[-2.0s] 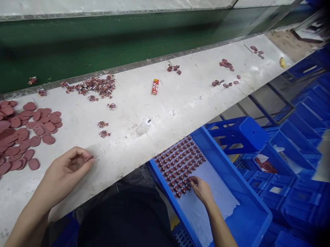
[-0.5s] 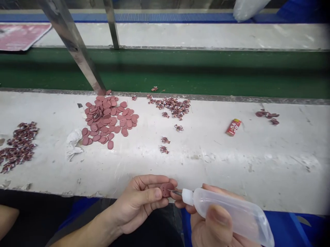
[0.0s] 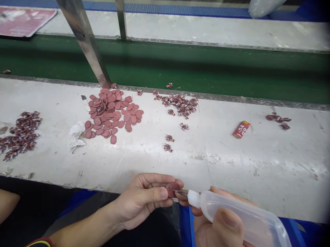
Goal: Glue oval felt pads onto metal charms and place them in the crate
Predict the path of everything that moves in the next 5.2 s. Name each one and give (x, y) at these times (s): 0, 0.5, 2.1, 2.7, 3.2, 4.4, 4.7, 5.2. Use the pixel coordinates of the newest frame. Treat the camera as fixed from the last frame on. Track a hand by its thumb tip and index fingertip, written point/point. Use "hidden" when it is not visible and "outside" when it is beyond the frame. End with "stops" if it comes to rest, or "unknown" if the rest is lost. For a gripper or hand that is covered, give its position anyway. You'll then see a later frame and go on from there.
translucent glue bottle: (240, 218) (241, 222) (245, 227) (199, 173) (194, 171) stops
oval red felt pad: (173, 189) (174, 191) (173, 190) (164, 176) (150, 161) (186, 193) (188, 200) (185, 199)
red and silver metal charm: hidden hidden hidden (220, 86) (220, 86) (193, 195) (187, 197) (185, 195)
left hand: (170, 191)/(174, 179) (172, 194)/(175, 180) (172, 192)/(175, 180) (162, 172)/(167, 167) (149, 158)/(150, 155) (186, 197)/(180, 185) (191, 205)/(182, 200) (187, 205)/(182, 206)
right hand: (219, 192)/(215, 195) (220, 197)/(216, 198) (222, 202)/(214, 208) (199, 166)/(192, 170) (277, 151)/(264, 173) (196, 204)/(198, 192) (193, 209)/(195, 196) (189, 204)/(189, 191)

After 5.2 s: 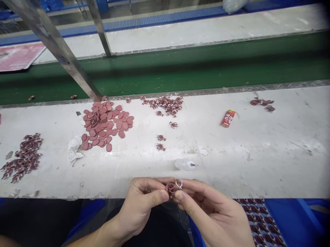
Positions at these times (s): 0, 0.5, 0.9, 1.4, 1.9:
oval red felt pad: (170, 189) (169, 190) (169, 191) (185, 195) (262, 242)
red and silver metal charm: (175, 187) (175, 188) (175, 188) (192, 192) (268, 243)
small bunch of oval red felt pads: hidden hidden hidden (117, 126) (127, 131)
left hand: (171, 194)/(168, 196) (168, 194)/(167, 196) (169, 194)/(167, 196) (130, 147)/(129, 137) (140, 149)/(136, 129)
right hand: (174, 193)/(174, 182) (174, 195)/(174, 186) (174, 193)/(174, 185) (192, 194)/(190, 188) outside/(264, 236)

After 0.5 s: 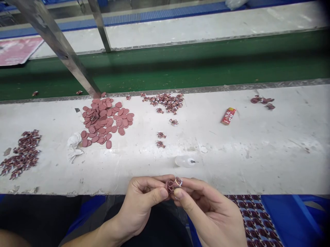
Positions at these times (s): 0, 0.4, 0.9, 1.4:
oval red felt pad: (170, 186) (170, 186) (185, 191) (259, 236)
red and silver metal charm: (175, 185) (176, 185) (193, 188) (264, 237)
small bunch of oval red felt pads: hidden hidden (117, 123) (127, 128)
left hand: (169, 190)/(168, 192) (169, 190)/(168, 191) (130, 144)/(129, 134) (140, 146)/(137, 126)
right hand: (174, 191)/(174, 183) (175, 189)/(175, 181) (193, 190)/(190, 184) (272, 241)/(261, 230)

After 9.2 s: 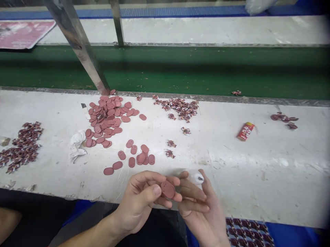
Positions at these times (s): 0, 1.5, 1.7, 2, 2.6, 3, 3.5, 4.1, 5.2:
oval red felt pad: (168, 190) (153, 176) (156, 197) (155, 218) (156, 232) (155, 235) (157, 237) (193, 222) outside
red and silver metal charm: (237, 93) (227, 206) (173, 222) outside hidden hidden hidden outside outside
left hand: (164, 186)/(167, 180) (150, 179)/(148, 168) (156, 204)/(154, 185) (156, 226)/(152, 212) outside/(151, 241) outside/(151, 239) outside/(152, 243) (155, 179)/(160, 177) (155, 184)/(150, 168)
right hand: (202, 170)/(188, 174) (209, 189)/(206, 172) (167, 209)/(169, 191) (163, 227)/(164, 205) (163, 244)/(165, 219) outside/(163, 236) outside/(164, 238) (207, 231)/(203, 219) outside

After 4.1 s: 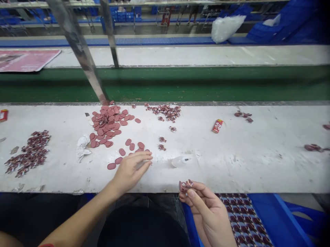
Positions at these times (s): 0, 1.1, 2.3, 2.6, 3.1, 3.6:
translucent glue bottle: (180, 162) (180, 162) (182, 163) (189, 168) (194, 166) (202, 178)
oval red felt pad: (181, 187) outside hidden hidden hidden hidden
oval red felt pad: hidden (150, 160) (146, 173) (157, 171) stops
red and silver metal charm: (187, 186) outside hidden hidden hidden hidden
left hand: (151, 162)/(156, 161) (152, 166)/(147, 156) (148, 173)/(149, 167) (159, 171)/(157, 169) (152, 168)/(159, 162) (153, 172)/(159, 166)
right hand: (189, 188)/(188, 185) outside (191, 158)/(173, 158) (192, 158)/(179, 162) (204, 156)/(182, 161) (194, 171)/(189, 166)

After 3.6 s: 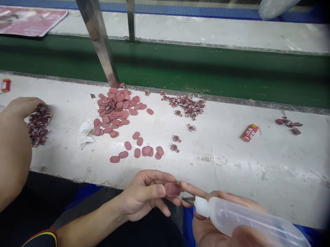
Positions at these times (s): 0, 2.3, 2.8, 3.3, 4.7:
translucent glue bottle: (247, 224) hidden hidden (261, 213) (220, 177)
oval red felt pad: (172, 189) (172, 195) (173, 196) (172, 194) (156, 174)
red and silver metal charm: (174, 148) (174, 148) (174, 148) (174, 148) (188, 175)
left hand: (167, 189)/(174, 180) (170, 193)/(176, 184) (169, 193)/(177, 186) (167, 193)/(176, 185) (155, 176)/(158, 167)

